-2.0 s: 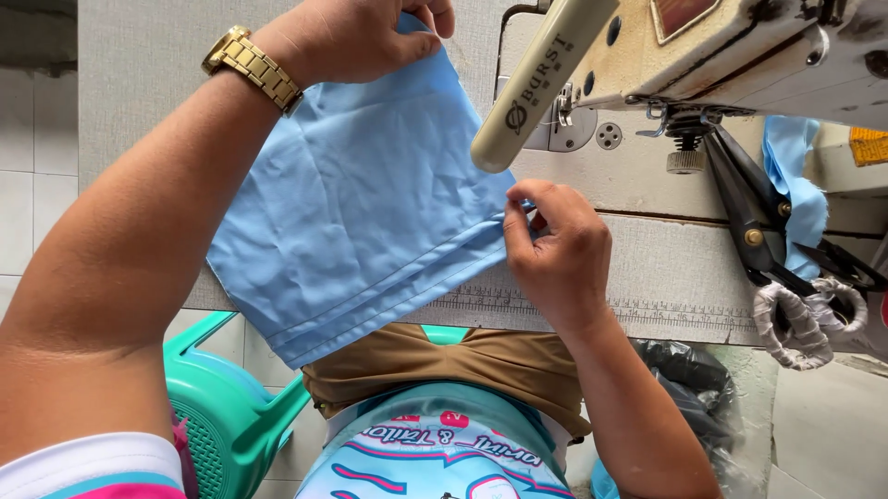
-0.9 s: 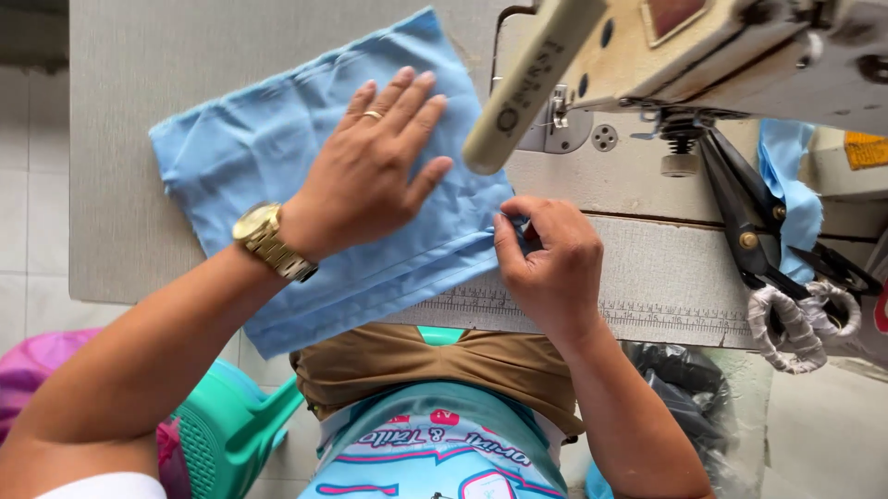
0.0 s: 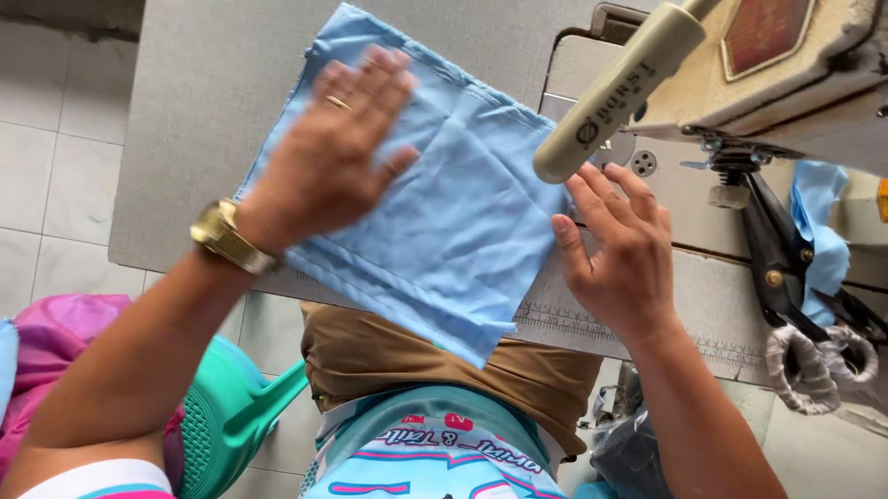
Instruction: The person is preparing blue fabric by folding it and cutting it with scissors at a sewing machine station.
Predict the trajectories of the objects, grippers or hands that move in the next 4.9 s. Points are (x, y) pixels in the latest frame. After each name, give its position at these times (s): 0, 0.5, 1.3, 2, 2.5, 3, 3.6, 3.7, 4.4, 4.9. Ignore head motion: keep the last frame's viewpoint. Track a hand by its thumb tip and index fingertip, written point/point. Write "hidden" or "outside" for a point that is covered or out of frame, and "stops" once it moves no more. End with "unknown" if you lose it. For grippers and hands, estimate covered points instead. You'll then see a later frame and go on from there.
light blue hemmed fabric piece: (413, 187) (431, 183) (416, 167) (402, 151) (415, 154) (410, 158) (405, 163) (402, 163) (411, 169) (409, 170)
left hand: (419, 162)/(417, 86) (397, 136)/(385, 61) unknown
right hand: (556, 219)/(569, 183) (546, 236)/(574, 176) (501, 303)/(528, 249) (531, 275)/(532, 264) (548, 246)/(546, 242) (530, 284)/(529, 284) (523, 285)/(524, 282) (526, 286)/(525, 284) (504, 272)/(498, 250) (474, 318)/(468, 296)

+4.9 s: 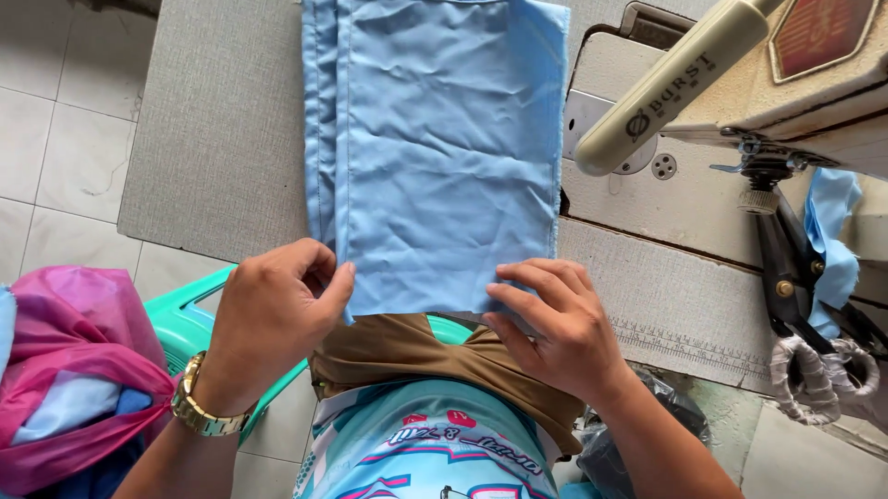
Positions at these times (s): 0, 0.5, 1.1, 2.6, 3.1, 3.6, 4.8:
light blue hemmed fabric piece: (437, 157) (454, 170) (513, 217) (542, 208) (545, 219) (546, 214) (543, 199)
left hand: (355, 267)/(332, 288) (513, 151)/(527, 77) (583, 240)/(609, 174) (605, 212)/(622, 152) (609, 212)/(625, 152) (610, 210)/(628, 148) (619, 173)/(628, 104)
right hand: (492, 310)/(488, 287) (528, 279)/(538, 243) (593, 231)/(625, 171) outside (867, 264)/(861, 250) outside (623, 186)/(651, 135)

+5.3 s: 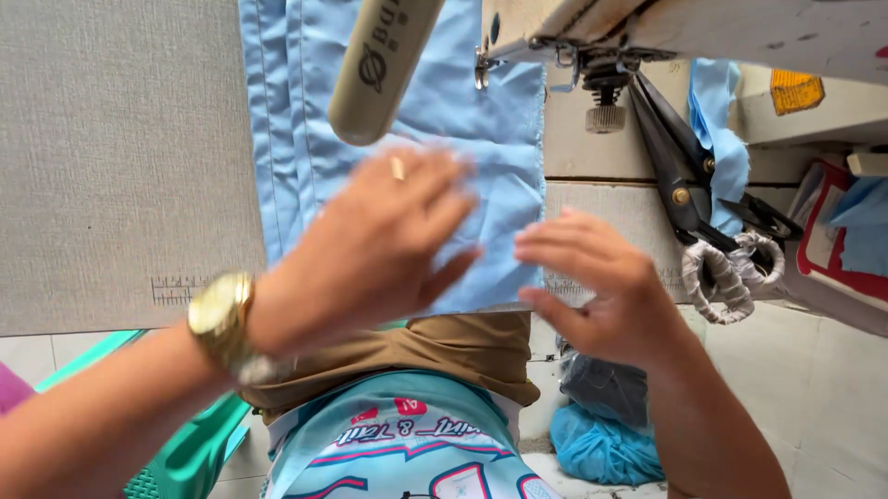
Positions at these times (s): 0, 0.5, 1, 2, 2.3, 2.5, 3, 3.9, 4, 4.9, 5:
light blue hemmed fabric piece: (400, 146) (411, 168) (416, 169) (419, 169) (417, 169) (416, 168) (414, 169) (410, 156) (407, 149) (376, 97) (374, 86)
left hand: (485, 247)/(465, 208) (471, 313)/(460, 296) (471, 307)/(464, 305) (475, 299)/(463, 298) (471, 308)/(464, 301) (470, 305)/(463, 298) (465, 306)/(458, 302) (467, 324)/(468, 309) (466, 328)/(469, 305) (439, 286)/(445, 240) (437, 277)/(439, 229)
right hand: (519, 296)/(517, 258) (516, 280)/(514, 279) (505, 299)/(508, 290) (515, 298)/(503, 295) (518, 301)/(504, 301) (512, 302)/(505, 302) (510, 297)/(497, 299) (499, 324)/(491, 309) (494, 327)/(486, 315) (470, 260)/(473, 235) (469, 249)/(474, 222)

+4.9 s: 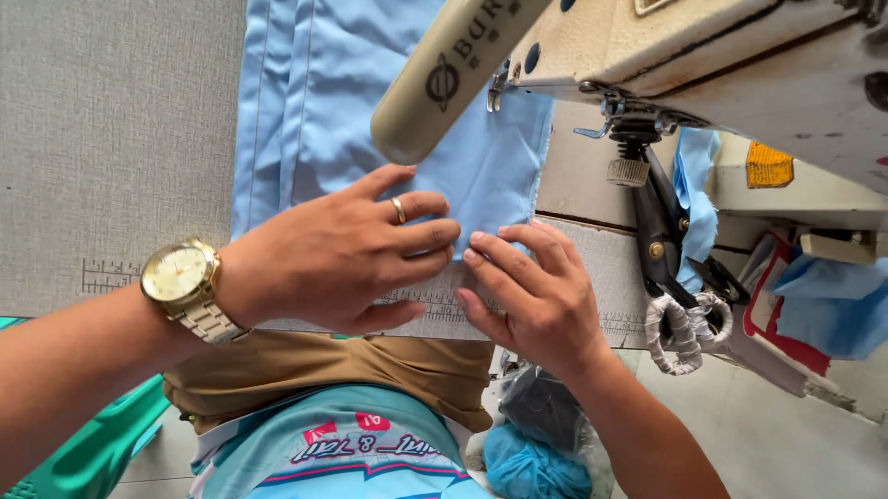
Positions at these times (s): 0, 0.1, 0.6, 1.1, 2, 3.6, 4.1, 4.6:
light blue hemmed fabric piece: (391, 97) (391, 85) (375, 44) (363, 17) outside outside (246, 97) (287, 174)
left hand: (425, 308)/(437, 260) (424, 298)/(433, 247) (420, 241)/(446, 190) (427, 191)/(444, 146) (442, 182)/(482, 121) (460, 158)/(458, 90) (290, 209)/(254, 118) (246, 150)/(218, 16)
right hand: (460, 284)/(467, 258) (462, 272)/(470, 245) (458, 217)/(469, 187) (487, 161)/(483, 143) (522, 139)/(502, 123) unknown

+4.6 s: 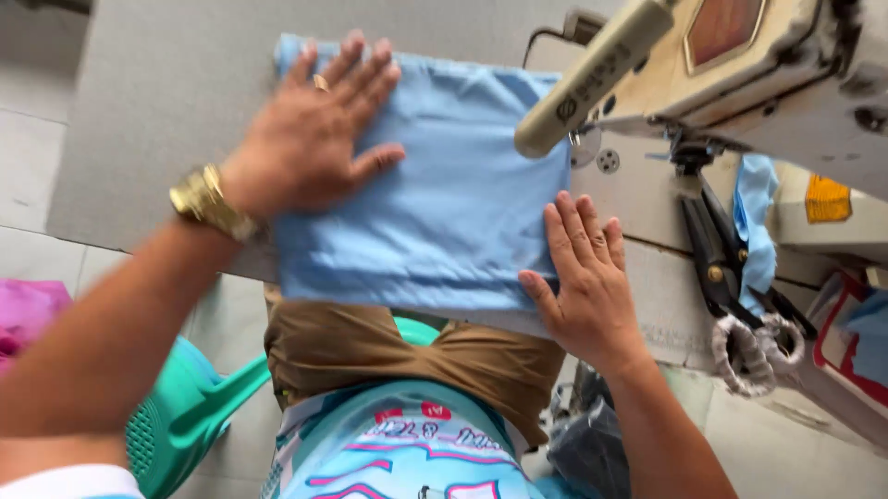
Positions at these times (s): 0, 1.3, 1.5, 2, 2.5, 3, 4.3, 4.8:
light blue hemmed fabric piece: (423, 180) (443, 155) (456, 161) (451, 165) (438, 163) (433, 172) (448, 181) (451, 176)
large black scissors with white cloth-wrapped handles: (716, 279) (716, 279) (716, 279) (717, 278) (647, 343) (549, 387) (724, 271) (724, 271)
left hand: (402, 160)/(396, 74) (447, 212)/(442, 149) (585, 272)/(582, 247) (553, 287)/(569, 270) (543, 285)/(557, 270) (543, 285)/(556, 268) (569, 281)/(555, 277) (574, 271)/(551, 275)
right hand: (528, 275)/(551, 211) (578, 260)/(580, 259) (622, 280)/(628, 274) (756, 363)/(792, 333) (622, 438)/(614, 388) (532, 461)/(527, 424) (651, 311)/(653, 297) (574, 276)/(576, 277)

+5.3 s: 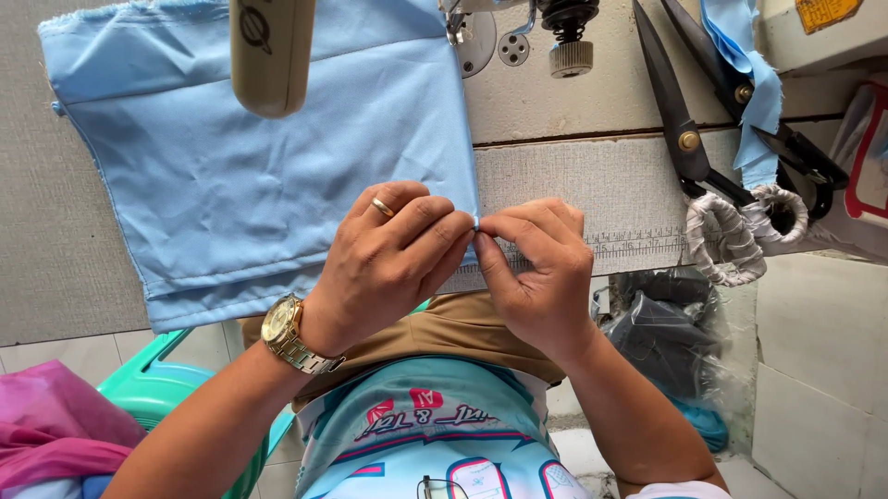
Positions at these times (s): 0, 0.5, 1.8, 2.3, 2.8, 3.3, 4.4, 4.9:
light blue hemmed fabric piece: (275, 152) (293, 153) (298, 142) (282, 147) (266, 146) (257, 142) (268, 134) (269, 119)
left hand: (467, 229)/(466, 221) (469, 221)/(468, 220) (465, 219)/(464, 225) (468, 221)/(467, 219) (168, 192)/(118, 120) (145, 184)/(101, 110) (442, 166)/(453, 85) (446, 164)/(450, 92)
right hand: (482, 231)/(478, 233) (501, 104)/(491, 94) (481, 242)/(484, 239) (475, 237)/(473, 198) (463, 244)/(458, 221) (459, 248)/(457, 223) (473, 249)/(476, 224) (471, 241)/(478, 218)

